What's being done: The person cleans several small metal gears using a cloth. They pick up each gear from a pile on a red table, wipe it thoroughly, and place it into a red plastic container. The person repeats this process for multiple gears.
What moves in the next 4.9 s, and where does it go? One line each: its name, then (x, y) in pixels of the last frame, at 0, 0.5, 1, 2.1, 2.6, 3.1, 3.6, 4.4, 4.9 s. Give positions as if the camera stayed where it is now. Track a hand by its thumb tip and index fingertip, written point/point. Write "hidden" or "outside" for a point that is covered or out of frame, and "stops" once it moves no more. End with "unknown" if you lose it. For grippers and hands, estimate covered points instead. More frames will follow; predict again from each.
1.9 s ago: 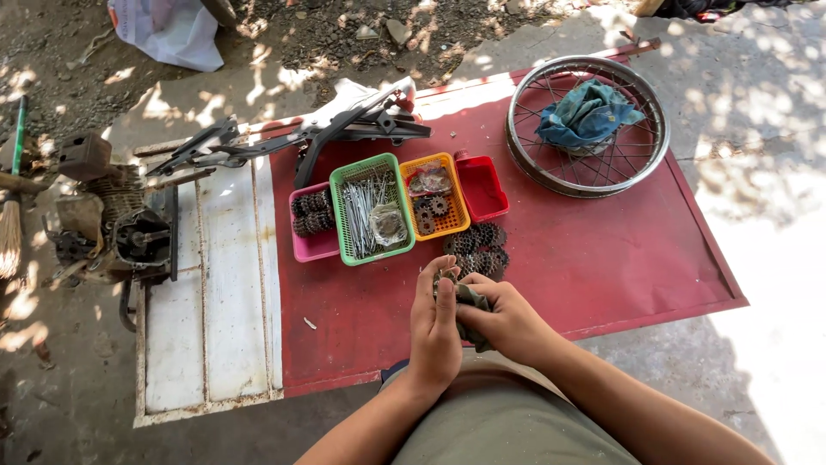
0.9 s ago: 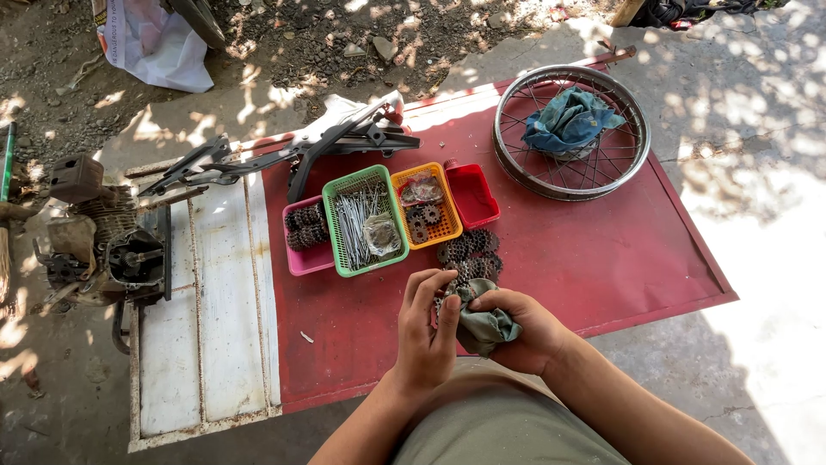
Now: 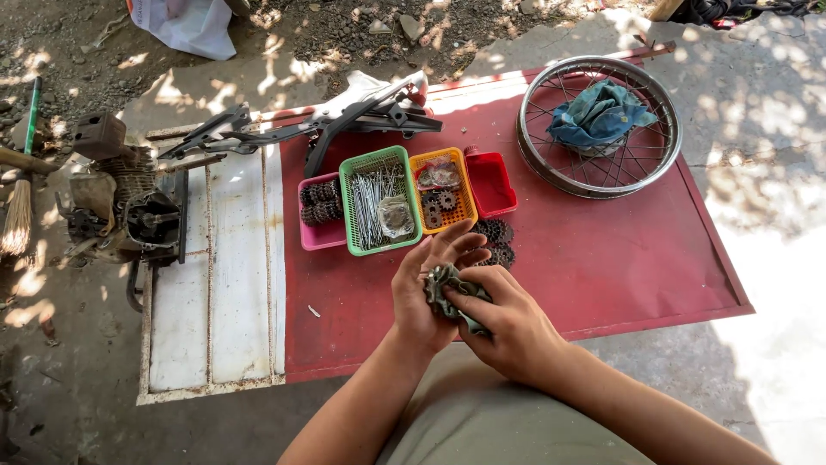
green-grey cloth rag: (457, 293) (488, 321) (470, 297) (435, 295) (456, 298) (448, 299) (449, 306) (453, 294) (469, 284)
small metal gear: (432, 283) (437, 291) (442, 300) hidden hidden hidden hidden hidden (451, 306)
left hand: (425, 243)/(469, 224) (469, 285)/(484, 238) (444, 260)/(474, 226) (393, 239)/(449, 236) (428, 254)/(480, 259) (419, 252)/(463, 250) (428, 255)/(470, 253) (408, 223)/(467, 220) (412, 234)/(470, 252)
right hand: (464, 327)/(445, 292) (484, 301)/(466, 299) (464, 310)/(446, 281) (447, 320)/(422, 294) (462, 313)/(438, 298) (456, 319)/(434, 290) (451, 329)/(439, 310) (457, 310)/(435, 292) (466, 294)/(447, 275)

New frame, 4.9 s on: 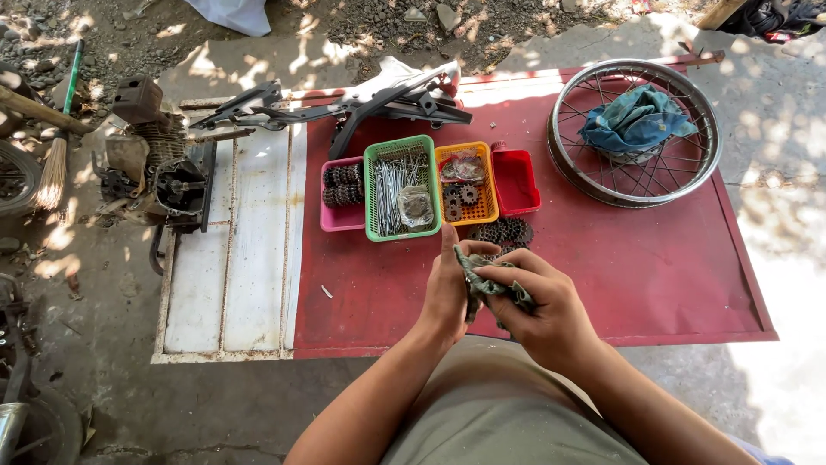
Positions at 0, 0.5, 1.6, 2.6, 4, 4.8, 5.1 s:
green-grey cloth rag: (493, 284) (481, 293) (485, 301) (549, 284) (494, 180) stops
small metal gear: (471, 305) (472, 295) (476, 287) (468, 287) (483, 167) stops
left hand: (438, 229)/(495, 252) (448, 234)/(485, 254) (460, 237)/(487, 260) (463, 233)/(485, 250) (479, 155)/(477, 172) stops
right hand: (489, 294)/(472, 273) (489, 302)/(468, 286) (494, 302)/(497, 301) (530, 273)/(538, 288) (486, 181)/(486, 185) (482, 178)/(483, 171) (483, 180)/(484, 171)

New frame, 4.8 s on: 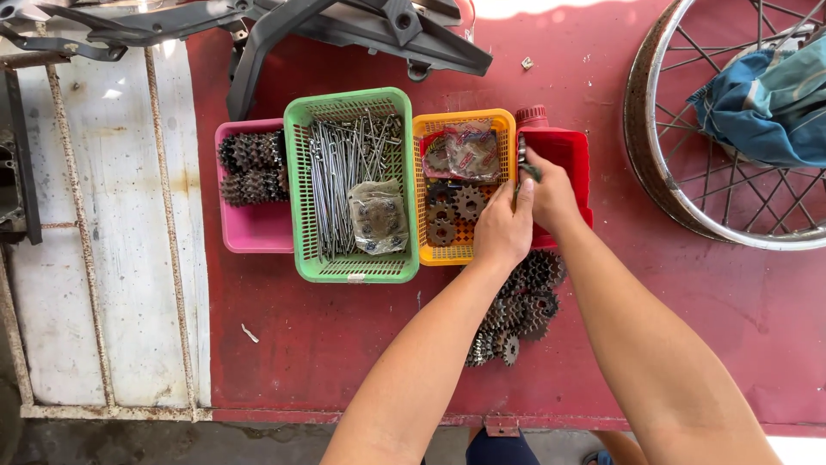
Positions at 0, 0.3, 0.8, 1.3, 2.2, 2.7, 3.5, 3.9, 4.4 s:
green-grey cloth rag: (528, 173) (528, 175) (549, 181) (529, 343) outside outside outside outside outside
left hand: (530, 179)/(513, 185) (537, 183)/(516, 187) (459, 247)/(462, 248) (471, 346)/(469, 302) outside/(439, 458) outside outside outside outside
right hand: (520, 171)/(521, 151) (521, 174)/(523, 149) (546, 167)/(544, 161) (520, 341)/(517, 316) outside outside outside outside outside

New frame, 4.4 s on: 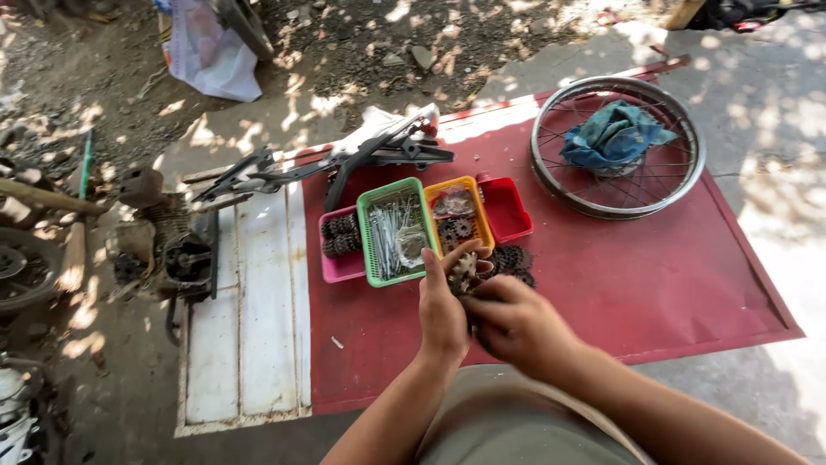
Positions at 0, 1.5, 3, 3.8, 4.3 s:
green-grey cloth rag: (472, 314) (502, 318) (505, 320) (513, 320) (504, 330)
small metal gear: (465, 271) hidden hidden (486, 304) (482, 320)
left hand: (421, 253)/(474, 243) (485, 300)/(502, 289) (469, 279)/(502, 278) (478, 274)/(514, 285) (467, 292)/(505, 296)
right hand: (477, 325)/(459, 304) (489, 307)/(484, 290) (501, 315)/(489, 284) (516, 283)/(505, 282) (498, 309)/(489, 298)

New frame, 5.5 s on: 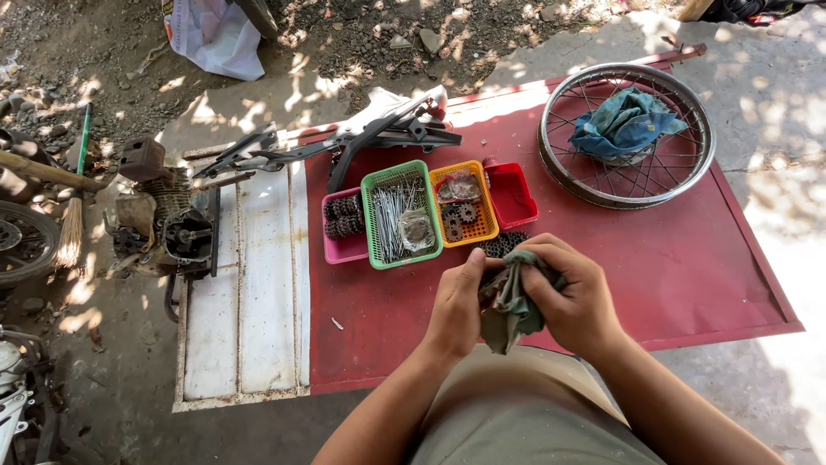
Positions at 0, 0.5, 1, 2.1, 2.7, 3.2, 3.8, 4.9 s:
green-grey cloth rag: (512, 300) (509, 314) (510, 321) (504, 311) (489, 288) (496, 321) (485, 327) (496, 282)
small metal gear: (489, 289) (488, 297) hidden (480, 289) (467, 268) (480, 268) (464, 269) (467, 275)
left hand: (477, 252)/(518, 267) (473, 262)/(503, 286) (476, 260)/(502, 284) (464, 242)/(475, 282) (449, 250)/(465, 244) (464, 261)/(474, 247) (437, 260)/(465, 246) (447, 255)/(465, 240)
right hand: (523, 271)/(507, 264) (503, 293)/(495, 283) (508, 308)/(494, 284) (501, 297)/(490, 271) (486, 293)/(473, 279) (494, 294)/(472, 275) (489, 322)/(467, 305) (503, 276)/(488, 253)

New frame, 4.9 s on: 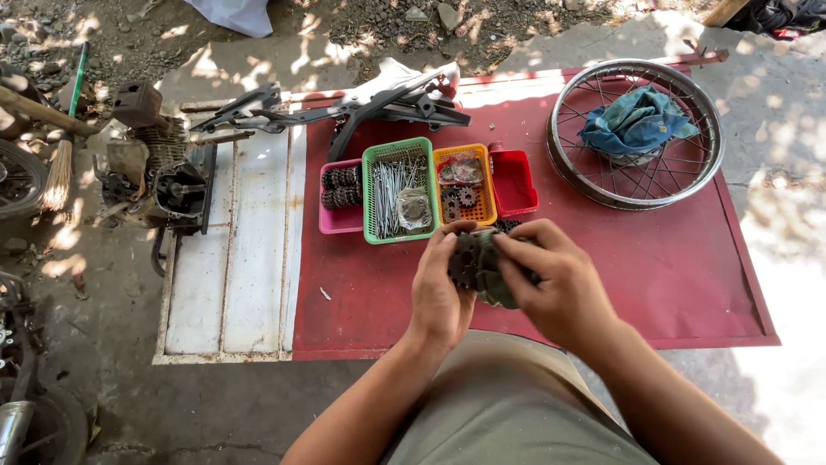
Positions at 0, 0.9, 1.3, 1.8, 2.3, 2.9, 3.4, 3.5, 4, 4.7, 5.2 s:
green-grey cloth rag: (497, 271) (508, 282) (451, 271) (452, 281) (442, 278) stops
small metal gear: (467, 261) hidden hidden (437, 288) (439, 266) (439, 284) stops
left hand: (450, 238)/(469, 225) (495, 251)/(512, 249) (428, 250)/(458, 246) (436, 269)/(446, 257) (413, 256)/(475, 262) (426, 250)/(467, 260) (426, 250)/(459, 262) (427, 251)/(459, 263) (433, 253)/(460, 261) stops
right hand: (504, 265)/(492, 241) (506, 313)/(500, 270) (464, 315)/(451, 271) (460, 295)/(452, 291) (437, 297)/(432, 265) (453, 290)/(443, 260) (447, 303)/(428, 273) (446, 303)/(428, 273) (446, 301)/(431, 273) stops

